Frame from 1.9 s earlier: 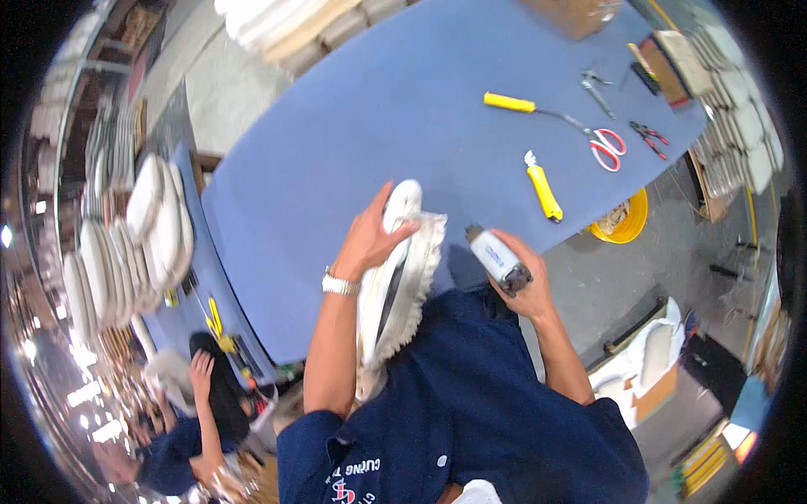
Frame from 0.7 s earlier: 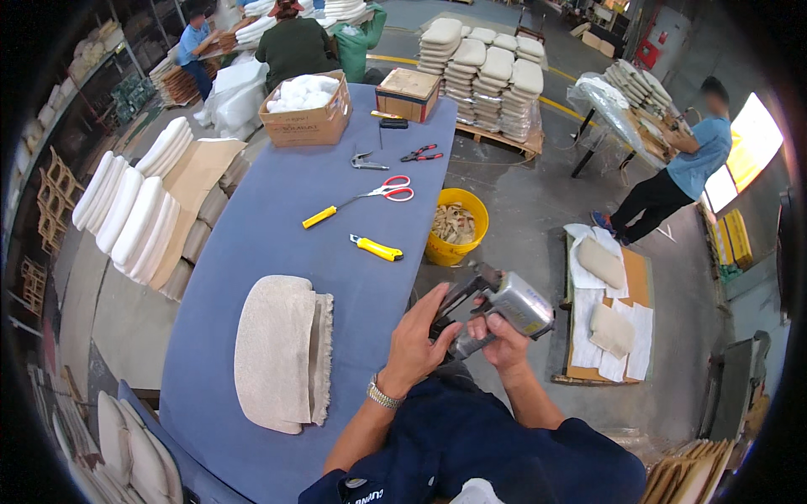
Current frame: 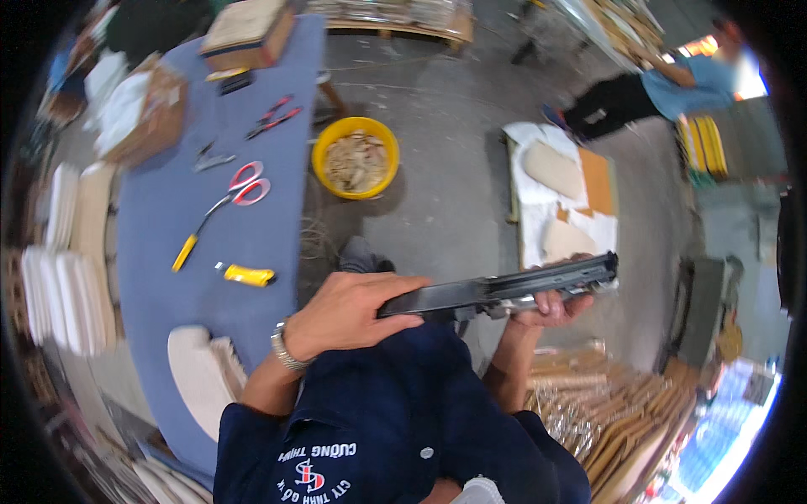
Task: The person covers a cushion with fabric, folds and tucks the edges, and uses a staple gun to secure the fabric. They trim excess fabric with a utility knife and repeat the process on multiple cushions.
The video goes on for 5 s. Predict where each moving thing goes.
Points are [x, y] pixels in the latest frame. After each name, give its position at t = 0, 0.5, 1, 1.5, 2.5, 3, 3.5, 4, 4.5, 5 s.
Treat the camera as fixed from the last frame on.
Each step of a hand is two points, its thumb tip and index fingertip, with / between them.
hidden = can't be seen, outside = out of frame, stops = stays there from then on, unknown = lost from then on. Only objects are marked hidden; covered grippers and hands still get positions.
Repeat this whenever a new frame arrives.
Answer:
silver pneumatic staple gun: [530, 287] [513, 197] [471, 186] [450, 179] [440, 167] [441, 154] [436, 173] [443, 121] [431, 142] [442, 167]
wooden box lid: [245, 25] [245, 25] [245, 25] [233, 28] [231, 30] [219, 23] [220, 44] [210, 49] [218, 37] [214, 27]
left hand: [414, 325]/[422, 282] [396, 180]/[418, 158] [217, 57]/[222, 62] [202, 48]/[208, 64] [203, 61]/[210, 71] [219, 53]/[218, 55] [229, 78]/[225, 73] [219, 84]/[219, 84] [228, 76]/[227, 80] [236, 63]/[226, 65]
right hand: [588, 300]/[584, 260] [581, 252]/[573, 223] [556, 199]/[543, 174] [534, 187]/[523, 167] [526, 170]/[514, 151] [520, 155]/[508, 140] [502, 183]/[485, 159] [482, 131]/[466, 117] [495, 162]/[481, 136] [502, 179]/[497, 155]

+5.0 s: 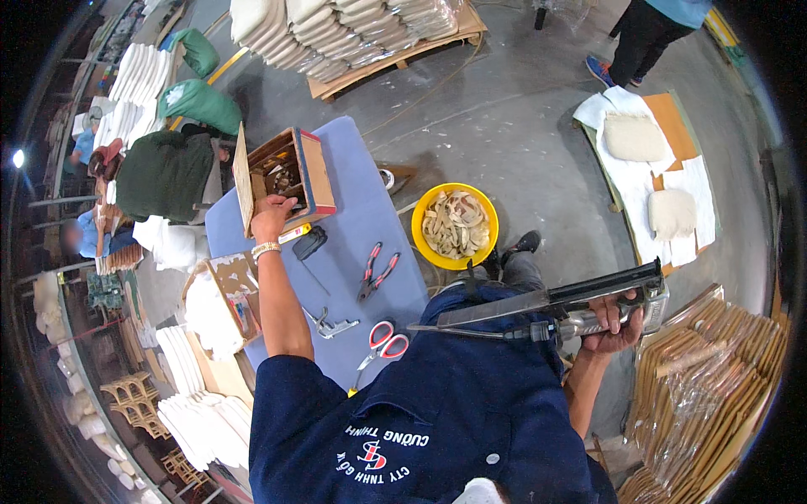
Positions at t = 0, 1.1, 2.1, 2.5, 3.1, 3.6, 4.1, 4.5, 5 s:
cream fabric-covered cushion: hidden hidden [405, 473] [405, 473] [405, 473] [405, 473] [405, 473] [405, 473] [421, 446]
silver pneumatic staple gun: [586, 309] [590, 301] [678, 256] [657, 276] [591, 478] outside outside [416, 497] [381, 437]
wooden box lid: [242, 176] [265, 183] stops
strip of metal staples: hidden [449, 200] [688, 218] [645, 249] hidden hidden hidden hidden hidden
left hand: [295, 200]/[284, 203] [431, 202]/[423, 191] [703, 231]/[675, 224] [656, 344]/[639, 321] [605, 452]/[579, 457] [529, 480]/[501, 485] [469, 469]/[433, 493] [424, 481]/[406, 486] [437, 490]/[443, 487]
right hand: [641, 315]/[635, 284] [634, 310]/[623, 291] [692, 247]/[676, 227] [672, 218]/[659, 230] [582, 391]/[566, 409] [517, 448]/[497, 457] [435, 455]/[422, 463] [434, 456]/[405, 449] [393, 406]/[367, 401]

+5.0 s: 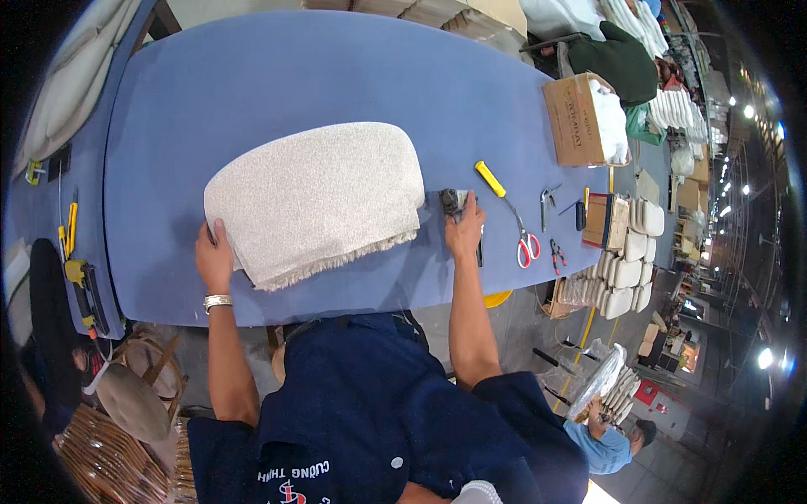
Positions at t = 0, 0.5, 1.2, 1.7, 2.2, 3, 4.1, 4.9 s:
cream fabric-covered cushion: [315, 202] [320, 227] [382, 310] [348, 298] [346, 294] [344, 305] [345, 294] [348, 294]
silver pneumatic staple gun: [459, 209] [459, 221] [459, 221] [459, 221] [459, 221] [459, 221] [472, 221] [473, 294]
left hand: [221, 220]/[207, 221] [216, 259]/[206, 255] [380, 310]/[390, 251] [396, 290]/[422, 245] [397, 284]/[420, 256] [418, 247]/[423, 216] [418, 263]/[418, 219] [407, 266]/[418, 220]
right hand: [451, 216]/[471, 193] [417, 156]/[416, 151] [439, 283]/[435, 283] [410, 270]/[424, 276] [419, 263]/[414, 276] [415, 261]/[404, 272] [453, 233]/[469, 211] [444, 309]/[455, 270]

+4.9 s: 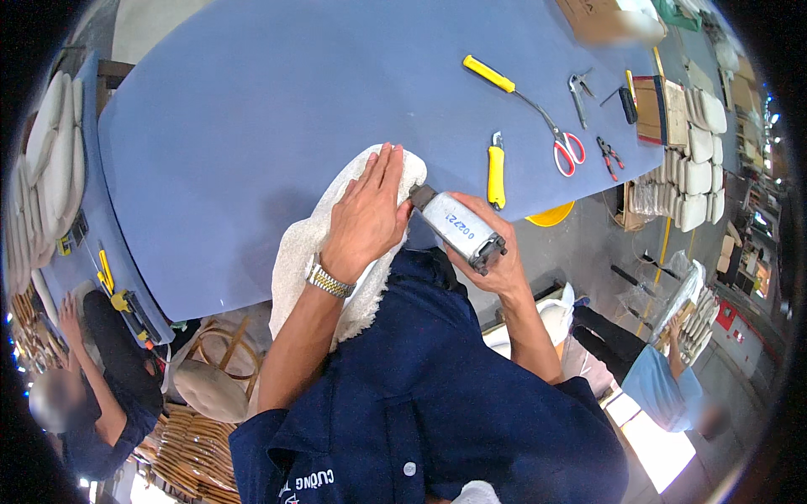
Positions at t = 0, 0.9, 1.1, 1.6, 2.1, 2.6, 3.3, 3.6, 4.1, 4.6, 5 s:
cream fabric-covered cushion: [343, 249] [341, 242] [341, 241] [344, 239] [339, 244] [343, 241] [338, 247] [350, 252] [363, 273] [352, 272] [349, 271]
silver pneumatic staple gun: [459, 231] [445, 207] [463, 223] [432, 195] [483, 218] [474, 199] [498, 233] [525, 278] stops
yellow utility knife: [496, 173] [496, 173] [496, 173] [496, 173] [496, 173] [496, 173] [496, 173] [501, 154] [331, 199] [370, 231] [393, 218]
left hand: [397, 204]/[392, 147] [396, 207]/[387, 148] [391, 208]/[385, 148] [395, 215]/[393, 151] [386, 207]/[383, 147] [391, 205]/[390, 148] [393, 190]/[369, 148] [400, 192]/[381, 158] [328, 167]/[328, 133] [372, 224]/[365, 206] [382, 227]/[373, 192]
right hand: [445, 250]/[449, 197] [434, 248]/[440, 196] [434, 259]/[439, 204] [430, 259]/[430, 201] [429, 254]/[437, 197] [433, 245]/[435, 193] [459, 192]/[476, 166] [488, 168]/[502, 152] [392, 201]/[414, 176] [406, 192]/[409, 203] [404, 190]/[403, 200]

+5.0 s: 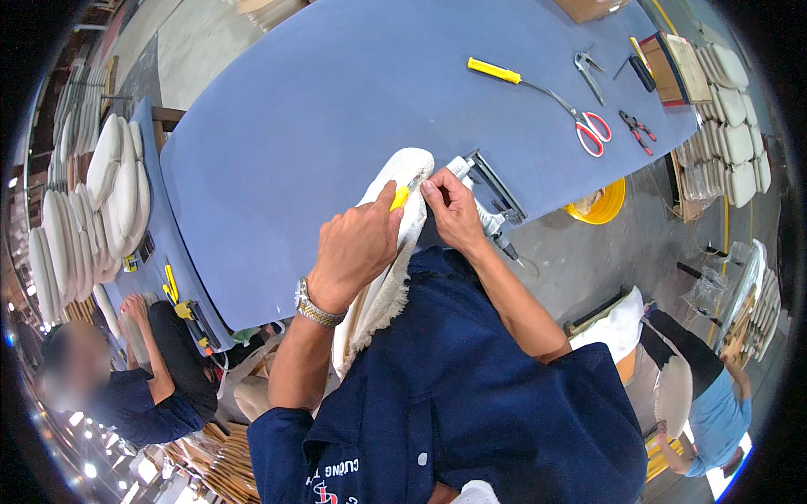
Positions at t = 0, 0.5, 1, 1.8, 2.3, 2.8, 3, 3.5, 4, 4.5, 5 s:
cream fabric-covered cushion: [382, 262] [381, 255] [379, 253] [383, 258] [354, 296] [405, 265] [389, 217] [355, 161] [346, 159] [327, 178] [313, 187]
yellow utility knife: [401, 197] [404, 201] [398, 224] [328, 226] [527, 141] [518, 152] stops
left hand: [400, 212]/[392, 184] [404, 218]/[394, 190] [400, 240]/[392, 207] [343, 236]/[318, 198] [373, 236]/[336, 198] [341, 319]/[342, 309] [329, 283]/[324, 275] [341, 225]/[350, 213] [337, 226]/[345, 213] [330, 265]/[321, 253] [340, 258]/[308, 247]
right hand: [424, 183]/[427, 194] [427, 184]/[429, 193] [437, 183]/[437, 194] [609, 198]/[601, 202] [519, 117]/[500, 112] [461, 111]/[450, 122] [437, 52]/[424, 62] [370, 256]/[355, 241] [350, 253]/[340, 244] [334, 242]/[331, 231] [320, 248]/[325, 237]

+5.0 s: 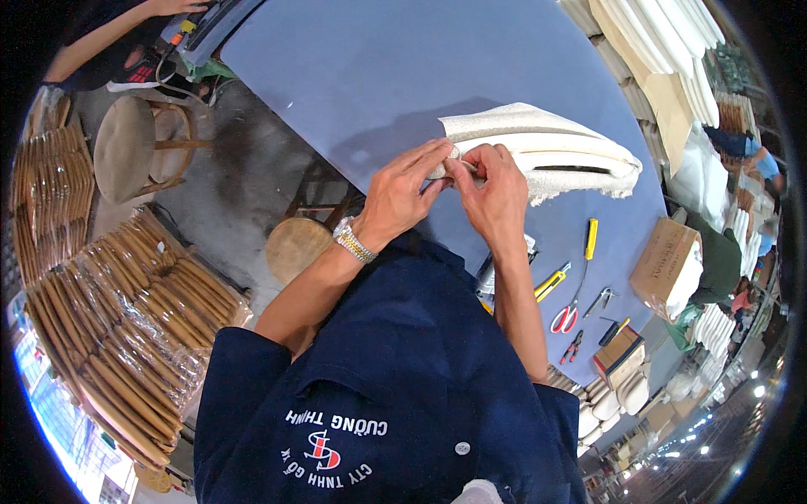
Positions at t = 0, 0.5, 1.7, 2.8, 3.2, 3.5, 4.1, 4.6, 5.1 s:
cream fabric-covered cushion: [532, 151] [533, 145] [537, 129] [532, 149] [533, 151] [529, 156] [526, 163] [526, 163] [532, 156]
silver pneumatic staple gun: [494, 271] [494, 271] [494, 271] [510, 254] [507, 271] [474, 256] [441, 227] [435, 225] [444, 216]
left hand: [441, 181]/[449, 145] [438, 167]/[456, 135] [431, 137]/[448, 107] [440, 146]/[445, 112] [446, 163]/[461, 119] [438, 172]/[460, 126] [417, 185]/[460, 132] [410, 181]/[456, 129] [426, 169]/[464, 124]
right hand: [457, 162]/[470, 164] [463, 146]/[473, 159] [451, 130]/[446, 144] [491, 239]/[512, 245] [496, 262]/[518, 262] [452, 244]/[483, 226] [426, 224]/[467, 185] [421, 221]/[458, 182] [426, 218]/[465, 179]

